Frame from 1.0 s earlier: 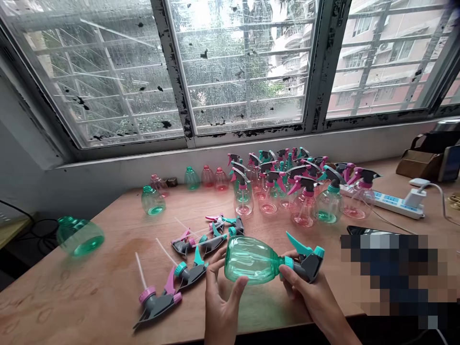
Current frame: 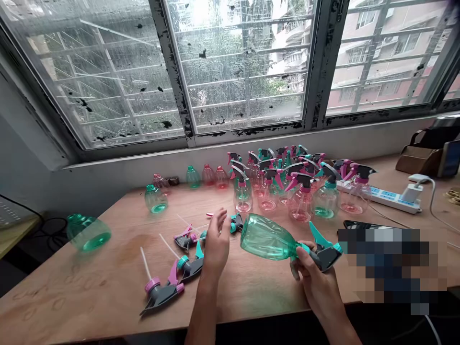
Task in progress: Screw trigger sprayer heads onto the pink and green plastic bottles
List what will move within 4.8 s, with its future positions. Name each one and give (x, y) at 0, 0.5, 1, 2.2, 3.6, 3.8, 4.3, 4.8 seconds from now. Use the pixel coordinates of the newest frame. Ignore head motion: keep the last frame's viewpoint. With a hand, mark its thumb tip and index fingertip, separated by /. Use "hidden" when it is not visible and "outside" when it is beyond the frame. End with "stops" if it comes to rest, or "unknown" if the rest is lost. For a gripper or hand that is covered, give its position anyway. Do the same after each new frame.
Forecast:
green plastic bottle: (267, 239) (265, 239) (264, 240) (251, 253) (243, 259) (247, 253) stops
teal and gray trigger sprayer head: (324, 256) (323, 256) (324, 257) (307, 261) (295, 263) (300, 258) (301, 255) (305, 257)
left hand: (228, 214)/(228, 210) (249, 205)/(245, 200) (242, 206)/(242, 207) (242, 270)/(228, 254) (237, 265)/(222, 250) (239, 263)/(228, 245) (238, 262)/(230, 250) (240, 264)/(233, 250)
right hand: (297, 246)/(299, 248) (296, 247)/(298, 249) (296, 247)/(297, 248) (280, 258)/(281, 262) (272, 262)/(272, 264) (275, 257)/(275, 260) (276, 252)/(278, 256) (280, 251)/(282, 253)

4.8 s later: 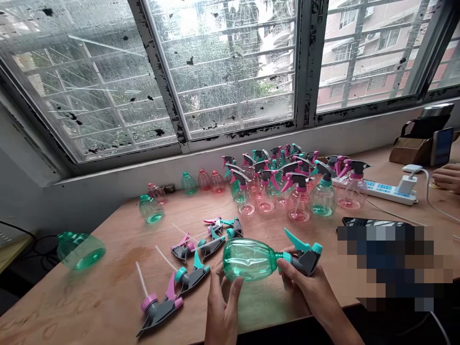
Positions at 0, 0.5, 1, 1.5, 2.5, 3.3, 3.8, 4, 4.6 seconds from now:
right hand: (280, 256)/(282, 257) (277, 262)/(278, 261) (277, 264)/(278, 262) (275, 266)/(276, 262) (275, 261)/(277, 261) stops

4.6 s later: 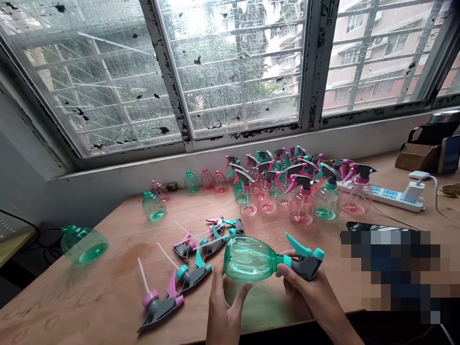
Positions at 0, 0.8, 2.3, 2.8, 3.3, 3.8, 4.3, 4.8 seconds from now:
teal and gray trigger sprayer head: (307, 265) (305, 268) (306, 270) (307, 267) (309, 267) (310, 266) (304, 278) (310, 267)
left hand: (247, 277)/(230, 253) (246, 279)/(226, 258) (244, 279)/(225, 257) (245, 276)/(228, 256) (239, 274)/(230, 256) (248, 276)/(231, 257) (234, 271)/(228, 260) (248, 277)/(236, 259)
right hand: (279, 262)/(279, 257) (277, 266)/(277, 261) (276, 270)/(277, 263) (279, 265)/(277, 262) (281, 262)/(281, 260) (281, 263)/(281, 261) (271, 276)/(273, 266) (281, 263)/(283, 260)

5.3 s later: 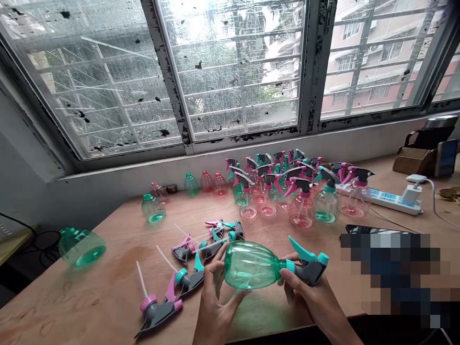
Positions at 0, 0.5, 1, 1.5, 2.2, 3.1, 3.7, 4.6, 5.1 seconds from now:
green plastic bottle: (252, 265) (251, 270) (249, 277) stops
left hand: (248, 285)/(229, 270) (242, 287)/(220, 253) (249, 292)/(223, 249) (253, 295)/(226, 249) (247, 291)/(224, 251) (255, 301)/(229, 252) (252, 296)/(232, 252) (248, 291)/(225, 251) (251, 296)/(228, 251)

